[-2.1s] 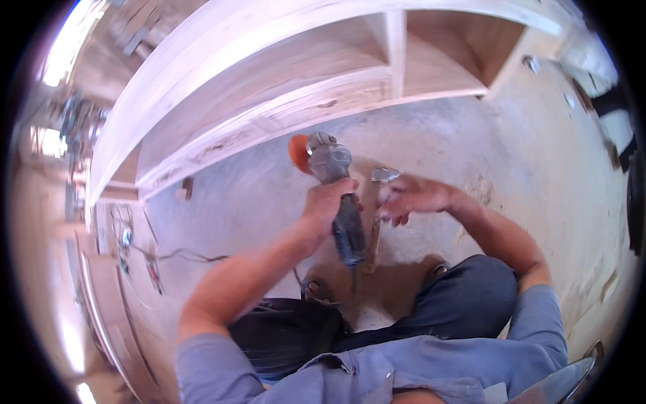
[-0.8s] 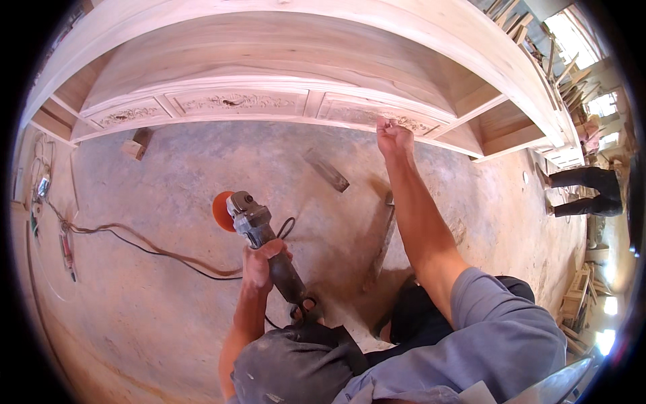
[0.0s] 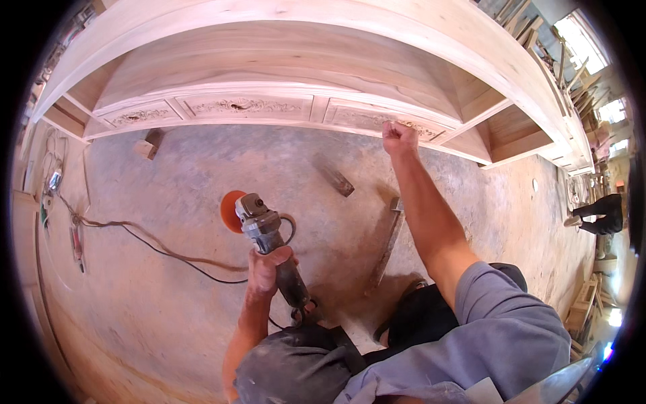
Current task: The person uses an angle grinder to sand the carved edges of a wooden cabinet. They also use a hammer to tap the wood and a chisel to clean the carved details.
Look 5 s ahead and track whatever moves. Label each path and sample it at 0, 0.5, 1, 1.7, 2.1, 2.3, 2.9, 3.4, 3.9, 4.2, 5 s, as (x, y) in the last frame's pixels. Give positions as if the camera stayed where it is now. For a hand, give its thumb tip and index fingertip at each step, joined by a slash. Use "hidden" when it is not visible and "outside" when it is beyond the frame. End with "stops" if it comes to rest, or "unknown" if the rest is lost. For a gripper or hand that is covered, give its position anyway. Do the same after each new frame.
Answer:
angle grinder with orange sanding disc: (270, 242) (273, 226) (298, 214) (235, 205) (230, 209) (226, 209) (242, 199) stops
left hand: (286, 249)/(287, 248) (289, 227)/(286, 227) (297, 203)/(307, 212) (244, 197)/(235, 204) (241, 211)/(228, 215) (232, 218)/(221, 214) (298, 104)/(289, 102) (288, 121)/(287, 112) (272, 112)/(276, 105) (334, 123)/(331, 120) (295, 143)/(295, 143)
right hand: (393, 121)/(397, 116) (378, 144)/(383, 132) (317, 267)/(309, 254) (395, 183)/(391, 180) (409, 138)/(402, 134) (384, 126)/(382, 123) (351, 130)/(364, 122) (420, 136)/(448, 132) (421, 148)/(439, 134) (398, 146)/(396, 136) (383, 140)/(384, 126)

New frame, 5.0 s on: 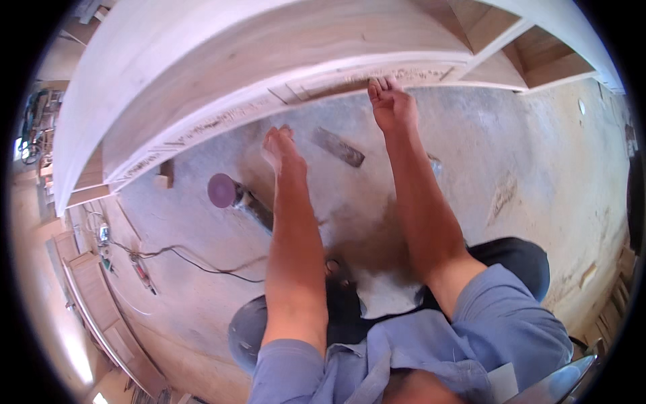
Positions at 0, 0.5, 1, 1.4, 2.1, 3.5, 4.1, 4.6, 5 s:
flat steel chisel blade: (339, 147) (366, 142) (470, 103) (471, 94) (466, 87) (352, 143) (296, 114) (277, 102) (280, 97)
wooden drawer with carved front: (365, 82) (365, 82) (365, 82) (365, 82) (365, 82) (365, 82) (365, 82) (374, 77) (380, 72)
left hand: (286, 129)/(286, 127) (316, 123)/(319, 121) (352, 73)/(352, 70) (356, 71)/(352, 69) (358, 78)/(351, 74) (352, 112)/(358, 123) (302, 117)/(299, 122) (277, 117)/(278, 113) (280, 114)/(280, 111)
right hand: (383, 93)/(381, 74) (374, 154)/(369, 143) (456, 124)/(455, 109) (458, 107)/(453, 104) (455, 105)/(451, 95) (354, 131)/(348, 141) (304, 127)/(295, 129) (398, 105)/(392, 105) (411, 72)/(403, 68)

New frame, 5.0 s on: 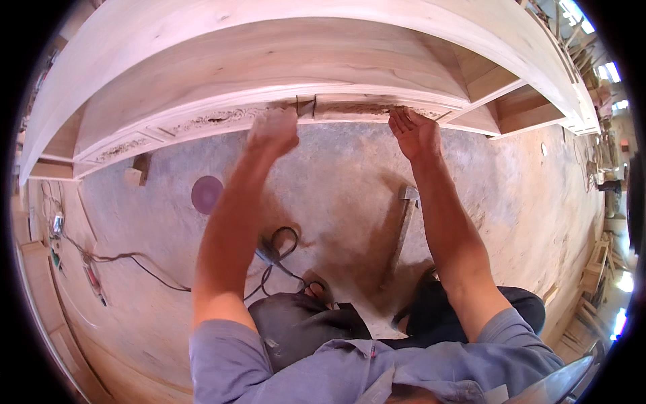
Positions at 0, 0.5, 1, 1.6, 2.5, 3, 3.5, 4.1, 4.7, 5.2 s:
angle grinder with orange sanding disc: (258, 242) (258, 242) (258, 242) (258, 242) (288, 144) (214, 229) (264, 220) (296, 198) stops
flat steel chisel blade: (298, 111) (307, 117) (305, 125) (299, 196) (299, 196) (299, 196) (299, 196) hidden hidden hidden
wooden drawer with carved front: (388, 108) (384, 111) (394, 123) (396, 141) stops
left hand: (289, 129)/(288, 126) (303, 134)/(301, 132) (291, 144)/(291, 139) (255, 216)/(241, 219) (332, 227)/(310, 163) (172, 218)/(228, 203) (275, 225)/(288, 218) (312, 203)/(311, 205) (311, 208)/(308, 210) (311, 208)/(307, 211)
right hand: (411, 112)/(403, 108) (406, 112)/(398, 112) (395, 130)/(396, 122) (394, 202)/(390, 198) (296, 310)/(268, 274) (241, 287)/(226, 234) (264, 262)/(270, 231) (284, 237)/(297, 224) (278, 236)/(301, 219) (276, 236)/(295, 218)

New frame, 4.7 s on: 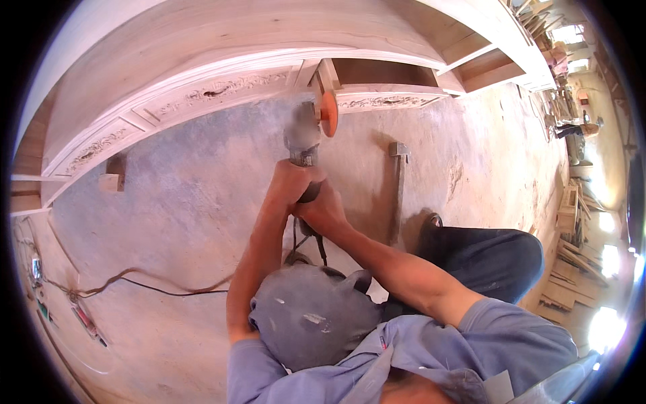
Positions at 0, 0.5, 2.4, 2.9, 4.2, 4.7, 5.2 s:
angle grinder with orange sanding disc: (306, 165) (306, 167) (288, 172) (301, 164) (304, 160) (304, 150) (264, 190)
left hand: (319, 173)/(315, 177) (319, 173)/(313, 178) (301, 175)/(298, 180) (314, 170)/(309, 173) (318, 170)/(312, 173) (317, 161)/(312, 162) (284, 195)/(286, 194)
right hand: (291, 208)/(308, 188) (289, 209)/(302, 188) (277, 211)/(286, 193) (286, 199)/(296, 193) (285, 204)/(302, 183) (296, 203)/(300, 176) (385, 97)/(384, 92)

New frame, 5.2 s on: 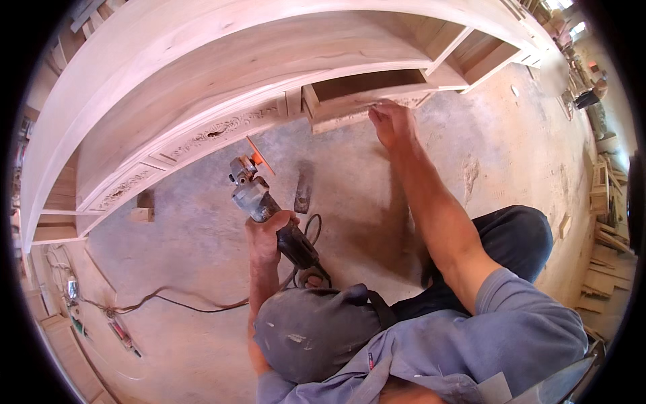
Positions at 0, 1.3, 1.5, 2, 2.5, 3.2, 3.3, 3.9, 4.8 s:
angle grinder with orange sanding disc: (268, 212) (253, 230) (253, 231) (250, 231) (253, 228) (251, 232) (254, 230) (248, 221) (228, 236)
wooden drawer with carved front: (373, 109) (356, 90) stops
left hand: (282, 215)/(285, 214) (261, 223)/(261, 221) (261, 228)/(261, 226) (263, 229)/(264, 228) (266, 226)/(270, 225) (263, 226)/(261, 227) (260, 224)/(258, 227) (229, 229)/(255, 210) (240, 227)/(229, 239)
right hand: (374, 107)/(373, 102) (362, 82)/(362, 82) (362, 90)/(364, 84) (370, 86)/(371, 85) (375, 84)/(374, 87) (370, 86)/(373, 87) (363, 94)/(366, 96) (300, 253)/(284, 245) (368, 122)/(362, 118)

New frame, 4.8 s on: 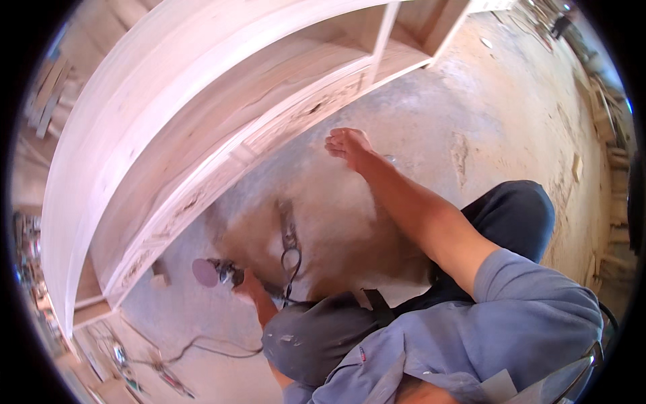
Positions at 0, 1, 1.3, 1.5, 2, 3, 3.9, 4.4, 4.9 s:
angle grinder with orange sanding disc: (240, 278) (239, 265) stops
flat steel chisel blade: (288, 224) (288, 224) (288, 224) (288, 224) (288, 224) (282, 194) (269, 166) (250, 168) (251, 163)
left hand: (249, 267)/(244, 278) (245, 167)/(234, 164) (245, 161)/(237, 161) (248, 160)/(241, 158) (252, 172)/(253, 174) (282, 185)/(286, 191) (273, 165)/(274, 170) (253, 173)/(250, 176) (252, 174)/(250, 172)
right hand: (337, 137)/(331, 133) (356, 102)/(368, 77) (340, 127)/(337, 119) (303, 129)/(301, 118) (292, 127)/(298, 120) (289, 201)/(281, 198) (283, 170)/(270, 171) (264, 188)/(258, 184) (319, 125)/(315, 115)

